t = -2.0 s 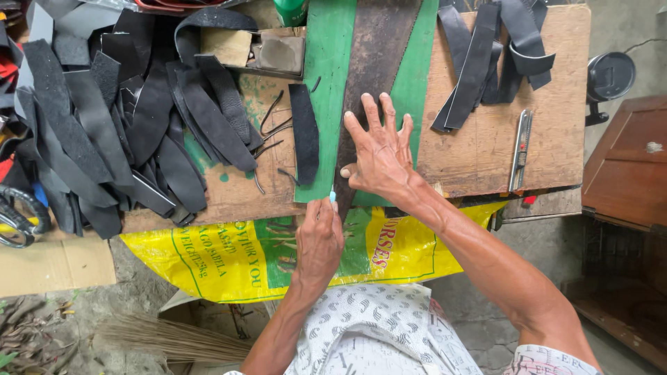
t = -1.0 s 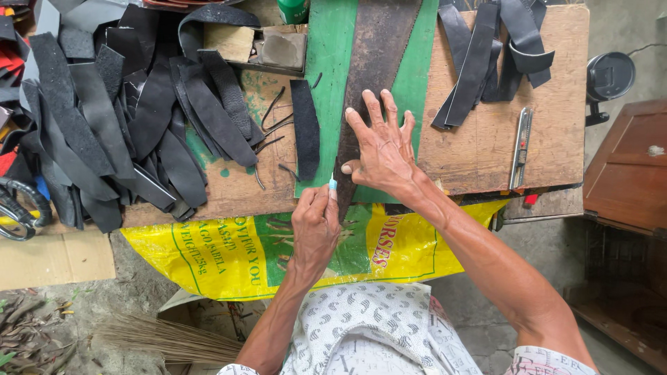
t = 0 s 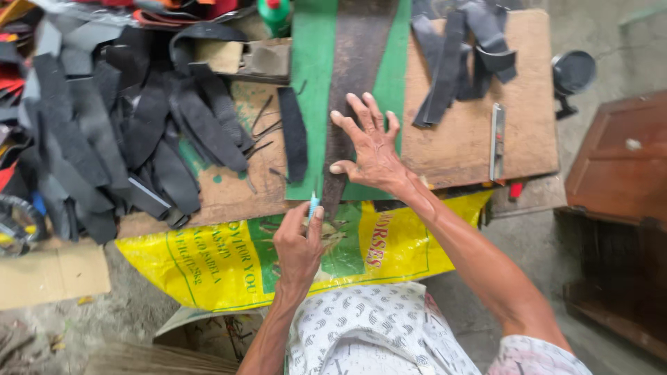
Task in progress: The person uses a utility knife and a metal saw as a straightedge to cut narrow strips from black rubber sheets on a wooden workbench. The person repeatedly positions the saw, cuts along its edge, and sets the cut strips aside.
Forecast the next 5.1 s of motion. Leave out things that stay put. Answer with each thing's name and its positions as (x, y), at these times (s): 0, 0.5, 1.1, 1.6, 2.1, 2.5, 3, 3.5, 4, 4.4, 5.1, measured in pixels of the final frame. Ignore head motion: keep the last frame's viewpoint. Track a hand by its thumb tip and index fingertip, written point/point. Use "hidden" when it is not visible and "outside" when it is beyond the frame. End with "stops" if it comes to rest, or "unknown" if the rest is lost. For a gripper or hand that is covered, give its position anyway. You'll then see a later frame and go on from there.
light blue utility knife: (313, 210) (260, 184) (280, 201) (329, 146) (332, 179) (293, 190) (282, 184) (204, 151) (189, 147) (186, 146) (254, 167)
rusty handsaw blade: (356, 73) (402, 70) (379, 48) (386, 45) (386, 45) (359, 65) (347, 57) (304, 48) (288, 44) (287, 40) (324, 67)
smooth black rubber strip: hidden (365, 142) (381, 157) (375, 192) (389, 164) (425, 125) (444, 81) stops
tapered black rubber strip: (293, 133) (293, 133) (293, 133) (293, 133) (293, 133) (293, 133) (293, 133) (294, 136) (338, 149) (283, 180) (332, 141)
left hand: (318, 214)/(310, 207) (280, 179)/(261, 174) (288, 196)/(275, 189) (358, 146)/(338, 133) (366, 190)/(344, 170) (318, 184)/(296, 173) (302, 185)/(281, 189) (229, 146)/(224, 133) (216, 141)/(212, 130) (212, 137)/(208, 126) (272, 167)/(275, 168)
right hand: (332, 173)/(336, 118) (356, 148)/(374, 111) (380, 151)/(381, 138) (376, 184)/(375, 168) (393, 158)/(394, 145) (429, 113)/(428, 101) (386, 147)/(387, 129) (313, 183)/(288, 166) (339, 144)/(344, 113) (285, 153)/(273, 131) (340, 186)/(340, 147)

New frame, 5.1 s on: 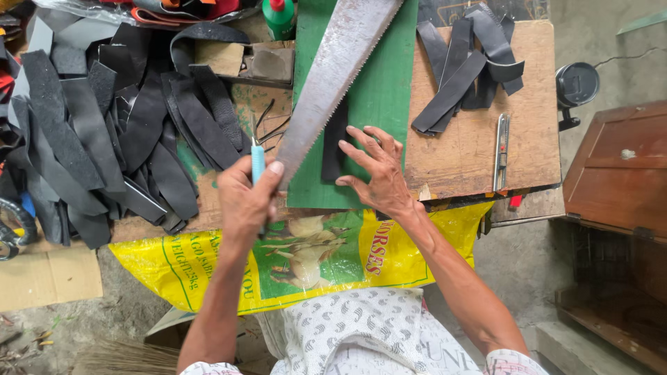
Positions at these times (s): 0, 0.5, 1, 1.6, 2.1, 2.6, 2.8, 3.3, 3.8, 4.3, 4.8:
light blue utility knife: (257, 167) (311, 228) (311, 222) stops
rusty handsaw blade: (336, 68) (352, 85) (347, 81) stops
left hand: (276, 166)/(278, 167) (324, 222)/(325, 220) (325, 216)/(326, 213) (326, 214)/(327, 213) (325, 215)/(327, 215) (326, 214)/(327, 214) (325, 211)/(327, 213) (324, 211)/(326, 211) (325, 215)/(327, 215) stops
right hand: (342, 186)/(343, 147) (340, 138)/(341, 104) (339, 131)/(339, 98) (340, 129)/(341, 96) (339, 142)/(342, 98) (337, 130)/(332, 93) (339, 128)/(327, 89) (332, 122)/(329, 90) (334, 140)/(333, 105) (333, 143)/(332, 107) (330, 163)/(333, 110)

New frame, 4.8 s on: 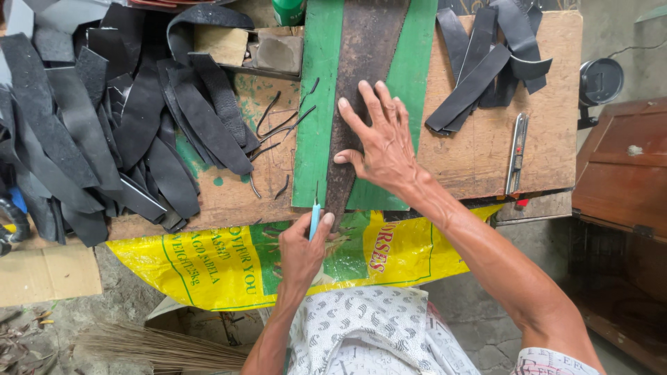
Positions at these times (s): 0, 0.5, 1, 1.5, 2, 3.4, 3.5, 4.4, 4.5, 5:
light blue utility knife: (315, 221) (324, 149) (329, 140) (328, 142) (330, 148) (329, 142) (329, 143) (329, 147) (329, 154) (327, 201)
left hand: (329, 218)/(326, 214) (325, 155)/(326, 146) (329, 144)/(332, 137) (327, 148)/(330, 140) (328, 154)/(330, 146) (328, 147)/(327, 137) (327, 148)/(326, 139) (328, 153)/(330, 144) (328, 160)/(330, 154) (326, 210)/(327, 196)
right hand: (337, 161)/(343, 106) (342, 172)/(342, 125) (345, 176)/(342, 129) stops

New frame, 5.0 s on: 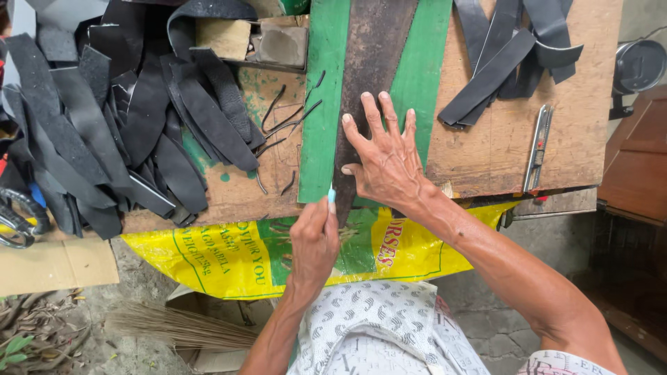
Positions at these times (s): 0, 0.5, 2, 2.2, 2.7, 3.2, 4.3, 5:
light blue utility knife: (331, 200) (326, 171) (335, 149) (334, 155) (329, 208) (324, 176) (269, 216) (243, 199)
rusty handsaw blade: (371, 72) (372, 72) (371, 72) (372, 66) (372, 67) (371, 65) (345, 73) (347, 54)
tapered black rubber strip: hidden hidden hidden hidden hidden hidden (345, 148) (471, 88)
left hand: (330, 209)/(331, 194) (323, 181)/(325, 168) (335, 160)/(336, 159) (334, 164)/(336, 162) (329, 217)/(332, 210) (333, 171)/(327, 166) (294, 208)/(287, 212) (267, 188)/(262, 192)
right hand: (351, 174)/(347, 120) (348, 176)/(345, 120) (350, 173)/(345, 120) (351, 173)/(345, 118) (350, 171)/(345, 116) (349, 169)/(345, 115) (364, 134)/(377, 102) (472, 68)/(490, 46)

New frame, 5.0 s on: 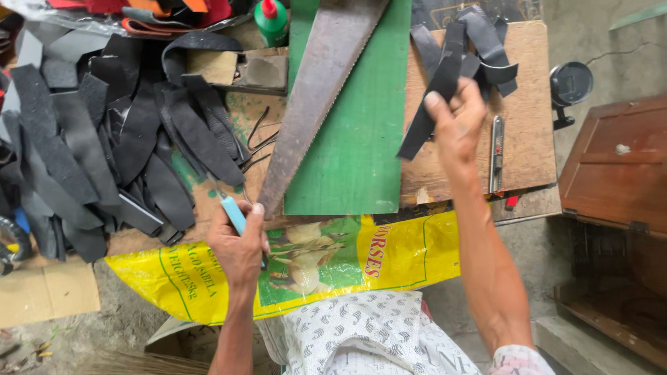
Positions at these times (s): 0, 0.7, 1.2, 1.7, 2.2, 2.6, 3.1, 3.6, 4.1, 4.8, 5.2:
light blue utility knife: (235, 217) (271, 218) (243, 225) (193, 228) (185, 236) (189, 238) (261, 218) (237, 227) (234, 230) (200, 149) (175, 182)
rusty handsaw blade: (321, 83) (362, 60) (320, 65) stops
tapered black rubber strip: (429, 109) (453, 56) stops
bunch of black rubber strips: (201, 136) (201, 136) (201, 136) (201, 136) (209, 141) (158, 125) (400, 36) (369, 51) stops
textured black rubber strip: (217, 117) (217, 117) (217, 117) (217, 117) (217, 117) (217, 117) (217, 117) (217, 117) (191, 118) (325, 91) (344, 64)
long curved black rubber strip: hidden hidden hidden hidden hidden hidden (197, 110) (197, 110) (198, 116) (199, 126) (187, 129)
left hand: (257, 205)/(252, 210) (290, 212)/(286, 212) (255, 214)/(247, 224) (204, 212)/(205, 210) (193, 219)/(196, 216) (202, 222)/(202, 218) (278, 208)/(273, 205) (246, 217)/(258, 224) (243, 218)/(255, 224) (225, 146)/(198, 146) (197, 171)/(178, 159)
right hand: (428, 93)/(440, 75) (450, 79)/(483, 54) (405, 78)/(404, 70) (218, 163)/(180, 159) (206, 160)/(208, 158) (205, 136)/(174, 112) (400, 15)/(411, 6) (233, 131)/(240, 116) (224, 141)/(221, 112) (348, 94)/(345, 84) (393, 118)/(392, 87)

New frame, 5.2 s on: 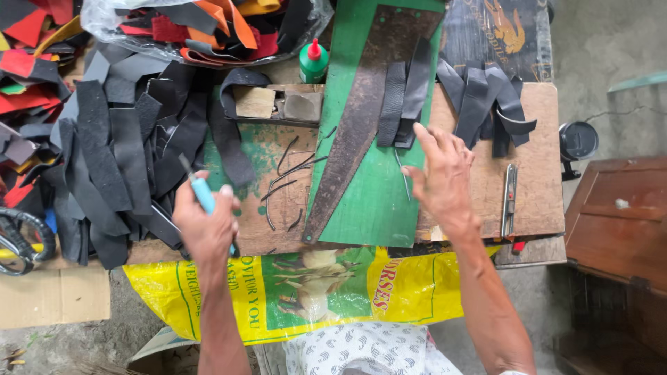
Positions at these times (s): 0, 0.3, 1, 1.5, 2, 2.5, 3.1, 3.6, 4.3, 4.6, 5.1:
light blue utility knife: (204, 197) (203, 215) (175, 230) (240, 233) (295, 210) (245, 197) (193, 204) (201, 208) (212, 204) (211, 209) (239, 230)
rusty handsaw blade: (367, 107) (367, 107) (367, 107) (367, 107) (369, 99) (340, 110) (321, 109) (330, 108) (336, 103) (337, 96) (328, 111)
textured black rubber strip: (391, 104) (391, 104) (391, 104) (391, 104) (390, 98) (360, 170) stops
long curved black rubber strip: (228, 141) (228, 141) (218, 186) (374, 86) (435, 86) (435, 86) (435, 86) (442, 85) (428, 87) (394, 103) (382, 92)
left hand: (226, 189)/(209, 176) (218, 200)/(211, 190) (182, 217)/(178, 207) (259, 223)/(253, 226) (313, 214)/(293, 216) (271, 193)/(268, 195) (222, 192)/(230, 195) (230, 198)/(237, 201) (239, 195)/(247, 199) (235, 199)/(243, 204) (261, 225)/(267, 227)
right hand: (414, 158)/(416, 131) (275, 197)/(269, 183) (268, 175)/(241, 161) (384, 54)/(380, 47) (381, 115)/(407, 87) (379, 171)/(384, 155) (390, 188)/(392, 185) (432, 110)/(452, 96) (438, 105)/(453, 92) (392, 141)/(416, 107) (370, 190)/(368, 161)

